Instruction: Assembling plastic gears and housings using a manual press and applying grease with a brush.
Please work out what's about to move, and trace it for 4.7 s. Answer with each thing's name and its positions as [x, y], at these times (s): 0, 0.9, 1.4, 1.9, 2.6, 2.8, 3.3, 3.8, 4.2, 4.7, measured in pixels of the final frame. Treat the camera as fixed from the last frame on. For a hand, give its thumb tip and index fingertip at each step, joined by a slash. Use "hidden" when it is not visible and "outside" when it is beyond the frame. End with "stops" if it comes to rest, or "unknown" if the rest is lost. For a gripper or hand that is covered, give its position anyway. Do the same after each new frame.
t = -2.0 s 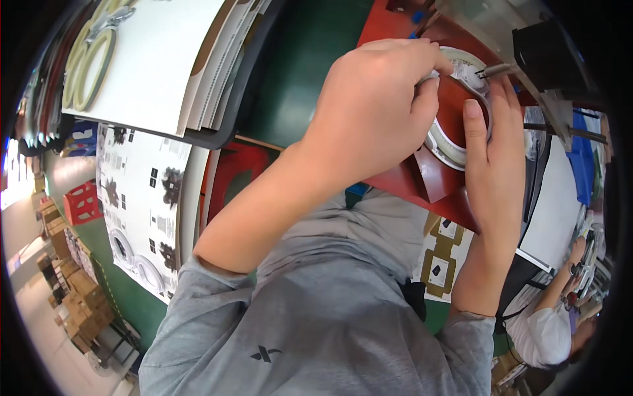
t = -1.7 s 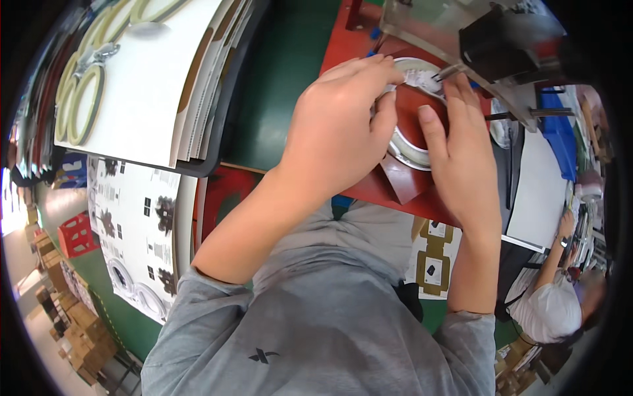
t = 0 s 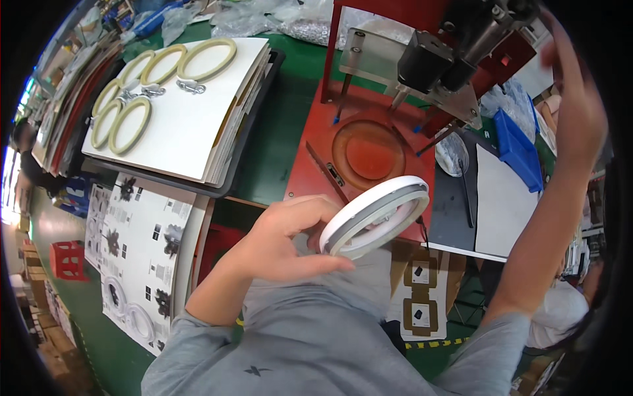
white ring housing fitted with gear: [376, 218] [516, 222] [527, 220] hidden hidden hidden hidden hidden hidden hidden
white plastic ring housing: [114, 295] [114, 295] [114, 295] [114, 295] [106, 278] [137, 244] [367, 161] [369, 156] stops
yellowish ring gear with metal clasp: [207, 59] [207, 59] [207, 59] [207, 59] [207, 59] [207, 59] [207, 59] [207, 59] [207, 59] [225, 97]
left hand: [342, 263]/[346, 229] [380, 302]/[381, 297] [354, 281]/[350, 279] [149, 226]/[144, 227] [112, 275]/[102, 273] [121, 242]/[119, 228] [375, 197]/[389, 177] [314, 143]/[323, 120] [199, 85]/[190, 88] [197, 93]/[193, 78]

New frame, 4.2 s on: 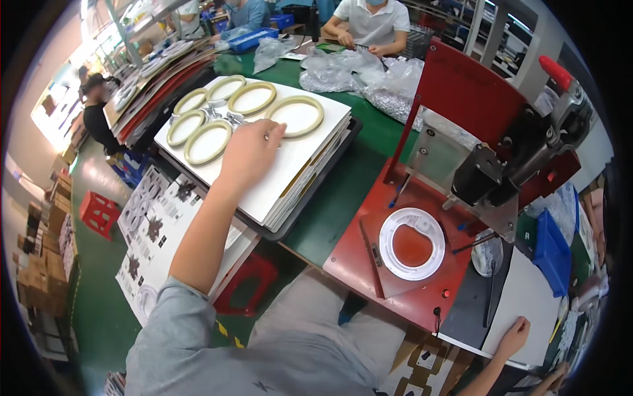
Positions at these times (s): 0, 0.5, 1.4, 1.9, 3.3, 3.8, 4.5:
yellowish ring gear with metal clasp: [295, 116] [303, 148] [395, 323] [407, 323] [389, 306] [390, 336] [390, 338]
black grease brush: [490, 295] [490, 295] [490, 295] [490, 295] [493, 263] [485, 311] [414, 304]
left hand: [283, 128]/[273, 126] [280, 135]/[280, 119] [351, 312]/[364, 291] [356, 319]/[370, 300] [351, 298]/[360, 285] [353, 299]/[379, 287] [353, 288]/[375, 277]
right hand: [523, 318]/[521, 319] [524, 316]/[523, 316] [404, 327]/[410, 321] [403, 334]/[426, 325] [499, 276]/[501, 274] [491, 331]/[488, 321] [443, 340]/[451, 321]

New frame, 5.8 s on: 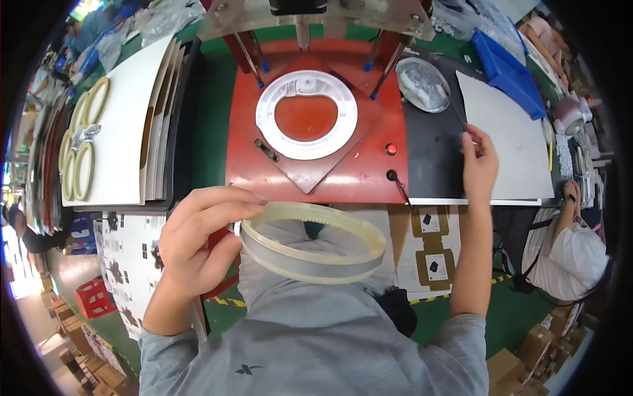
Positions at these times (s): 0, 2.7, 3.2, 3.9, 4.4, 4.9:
yellowish ring gear with metal clasp: [313, 243] [300, 84] [316, 90] stops
black grease brush: [457, 114] [447, 129] stops
left hand: [236, 233]/[250, 206] [341, 120]/[325, 92] [340, 112]/[323, 84] [252, 131]/[241, 108] [242, 141]/[238, 120] [246, 142]/[239, 120]

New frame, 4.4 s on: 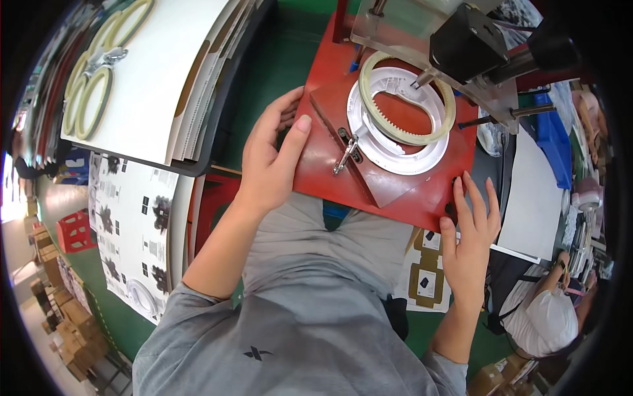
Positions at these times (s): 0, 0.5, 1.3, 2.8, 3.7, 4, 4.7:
yellowish ring gear with metal clasp: [407, 97] [407, 97] [404, 96] [405, 102] [409, 117] [405, 119] [402, 119]
left hand: [308, 120]/[303, 92] [310, 121]/[305, 92] [383, 152]/[386, 143] [347, 167]/[366, 152] [343, 173]/[364, 142] [345, 161]/[357, 130] [364, 103]/[377, 83]
right hand: [451, 216]/[457, 186] [462, 189]/[467, 170] [424, 147]/[423, 128] [411, 152]/[413, 133] [396, 165]/[401, 146] [391, 164]/[396, 145] [387, 168]/[389, 147]

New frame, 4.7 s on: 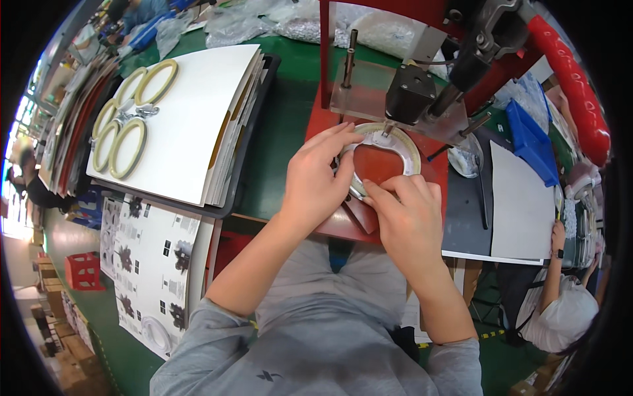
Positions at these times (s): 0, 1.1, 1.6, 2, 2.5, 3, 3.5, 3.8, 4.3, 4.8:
white plastic ring housing: [379, 163] [379, 163] [379, 163] [378, 161] [380, 213] [386, 183] [397, 187] [401, 198] [520, 212] [535, 214]
yellowish ring gear with metal clasp: [380, 162] [374, 165] [377, 161] [377, 159] [383, 210] [388, 184] [389, 186] [396, 197] [520, 212] [535, 214]
left hand: [348, 154]/[357, 136] [354, 151]/[359, 138] [356, 152]/[345, 134] [347, 150]/[329, 139] [352, 236]/[355, 209] [372, 233]/[369, 202] [356, 220]/[355, 207] [383, 236]/[379, 222] [431, 312]/[437, 301] [398, 323]/[402, 317]
right hand: [372, 203]/[371, 185] [382, 161]/[402, 133] [512, 175]/[553, 149] unknown

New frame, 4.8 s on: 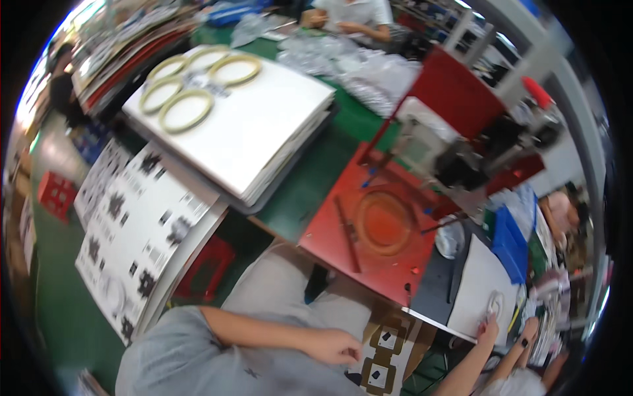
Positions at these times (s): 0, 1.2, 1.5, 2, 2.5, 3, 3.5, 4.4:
white plastic ring housing: [112, 292] [110, 279] [227, 248] [386, 223] stops
printed white cardboard sheet: [139, 238] [139, 238] [139, 238] [139, 238] [150, 234] [136, 243] [78, 277] outside
left hand: [352, 362]/[356, 359] [120, 270]/[116, 276] [196, 239]/[212, 240] [378, 265]/[394, 251] [189, 240]/[173, 211] [156, 268]/[159, 238] [34, 260]/[42, 237] [342, 336]/[356, 334]
right hand: [494, 310]/[487, 317] [296, 309]/[293, 303] [299, 312]/[296, 308] [306, 315]/[304, 310] [295, 308]/[293, 305] [270, 296]/[268, 286] [203, 236]/[205, 198] outside

